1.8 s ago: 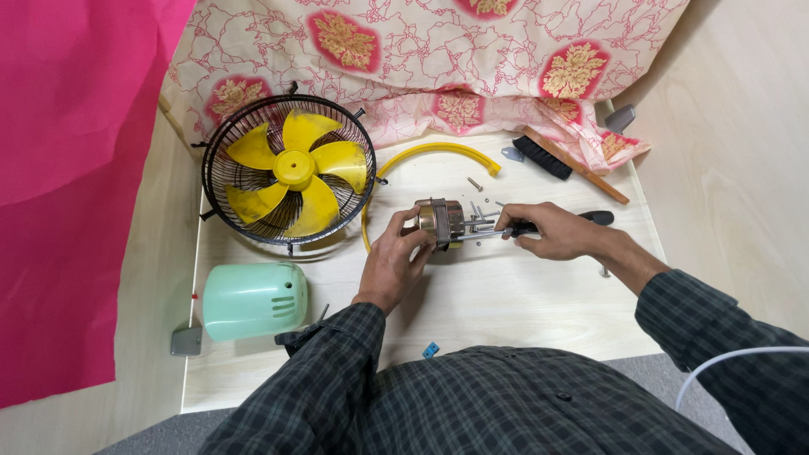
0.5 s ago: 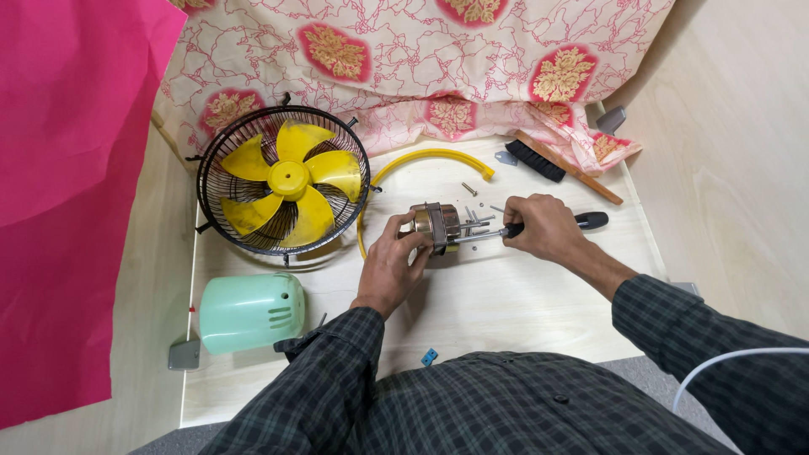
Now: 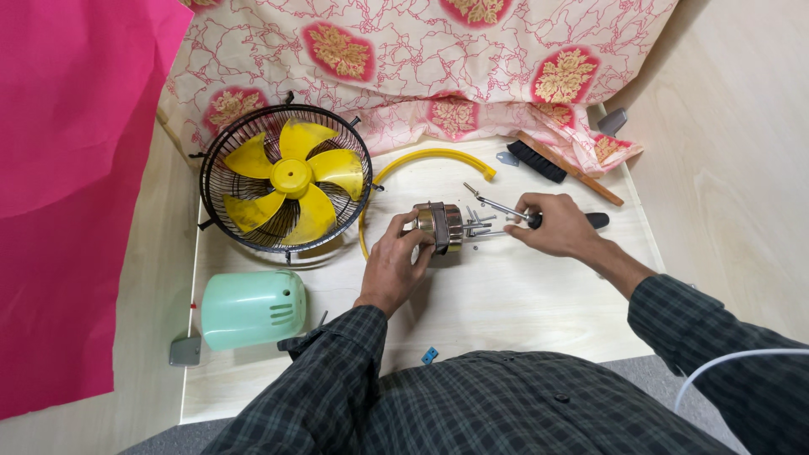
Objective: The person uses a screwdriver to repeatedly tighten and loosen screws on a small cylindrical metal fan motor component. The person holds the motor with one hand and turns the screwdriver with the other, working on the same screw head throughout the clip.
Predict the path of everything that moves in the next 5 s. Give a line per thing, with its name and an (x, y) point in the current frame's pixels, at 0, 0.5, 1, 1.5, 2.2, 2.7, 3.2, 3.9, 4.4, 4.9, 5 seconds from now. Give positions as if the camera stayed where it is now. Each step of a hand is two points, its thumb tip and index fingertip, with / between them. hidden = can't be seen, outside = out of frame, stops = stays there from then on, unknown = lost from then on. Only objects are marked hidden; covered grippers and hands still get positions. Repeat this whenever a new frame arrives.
black-handled Phillips screwdriver: (533, 220) (478, 229) stops
right hand: (507, 232)/(521, 225) (447, 245)/(453, 245) (450, 246)/(455, 248) (453, 247)/(455, 247) (453, 247)/(455, 247) (452, 247)/(455, 247) (454, 249)/(454, 247) stops

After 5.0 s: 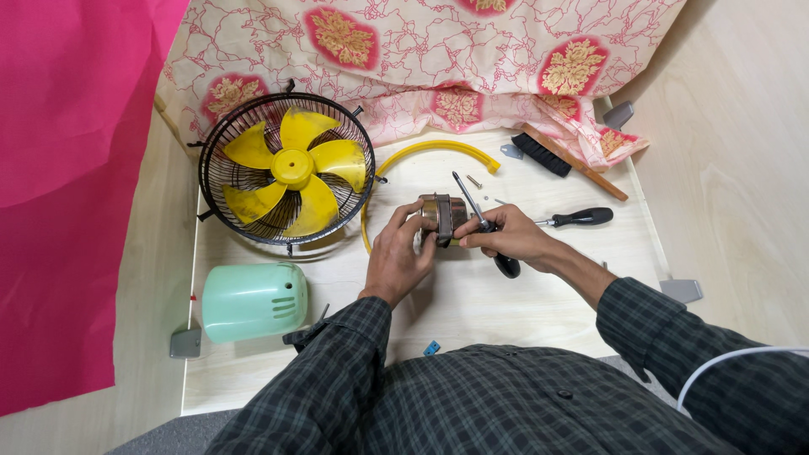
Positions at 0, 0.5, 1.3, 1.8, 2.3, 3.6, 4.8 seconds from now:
black-handled Phillips screwdriver: (485, 226) (528, 233) (519, 238) (519, 232) (518, 230) (530, 235) (478, 211)
left hand: (431, 242)/(429, 231) (446, 254)/(433, 232) (452, 247)/(432, 229) (451, 250)/(431, 240) (452, 249)/(432, 239) (454, 248)/(434, 239) (443, 245)/(437, 239)
right hand: (463, 245)/(457, 240) (512, 255)/(522, 248) (507, 254)/(506, 251) (519, 245)/(504, 235) (518, 244)/(515, 228) (518, 251)/(508, 240) (454, 232)/(464, 222)

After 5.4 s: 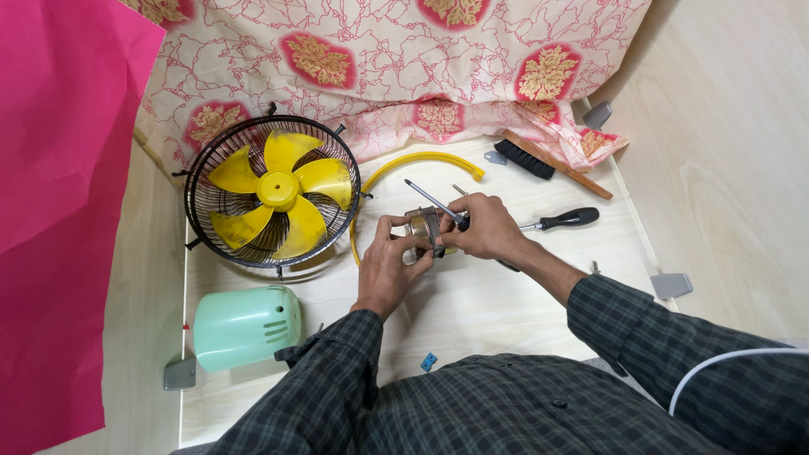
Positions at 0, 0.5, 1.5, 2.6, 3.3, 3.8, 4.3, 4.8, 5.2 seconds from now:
black-handled Phillips screwdriver: (461, 222) (461, 221) (462, 223) (461, 221) (477, 227) (493, 223) (482, 225) stops
left hand: (430, 260)/(427, 248) (430, 259)/(426, 252) (429, 261)/(421, 250) (427, 260)/(425, 251) (426, 257)/(424, 249) (422, 257)/(410, 219) (422, 255)/(416, 239) (423, 257)/(417, 251) (423, 257)/(421, 246)
right hand: (439, 243)/(448, 235) (437, 242)/(447, 233) (441, 245)/(449, 236) (438, 242)/(447, 234) (451, 247)/(446, 236) (458, 230)/(460, 215) (445, 235)/(450, 228) (447, 241)/(454, 240) (447, 242)/(456, 238)

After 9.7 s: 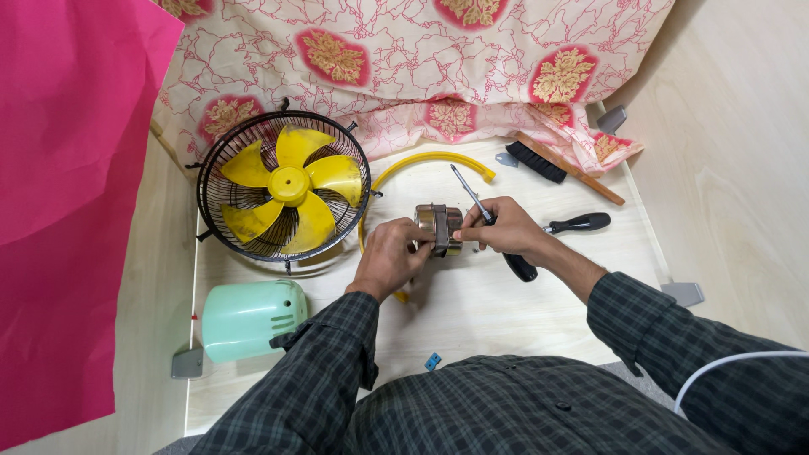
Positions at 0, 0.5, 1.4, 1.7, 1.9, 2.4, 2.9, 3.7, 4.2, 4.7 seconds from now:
black-handled Phillips screwdriver: (490, 220) (488, 220) (514, 238) (512, 239) (512, 240) (514, 238) (513, 232) (482, 227) stops
right hand: (457, 237)/(467, 234) (457, 238)/(465, 235) (508, 244)/(493, 247) (506, 246)/(491, 249) (505, 247)/(490, 251) (535, 250)/(492, 237) (524, 238)/(505, 232) (446, 242)/(456, 246) stops

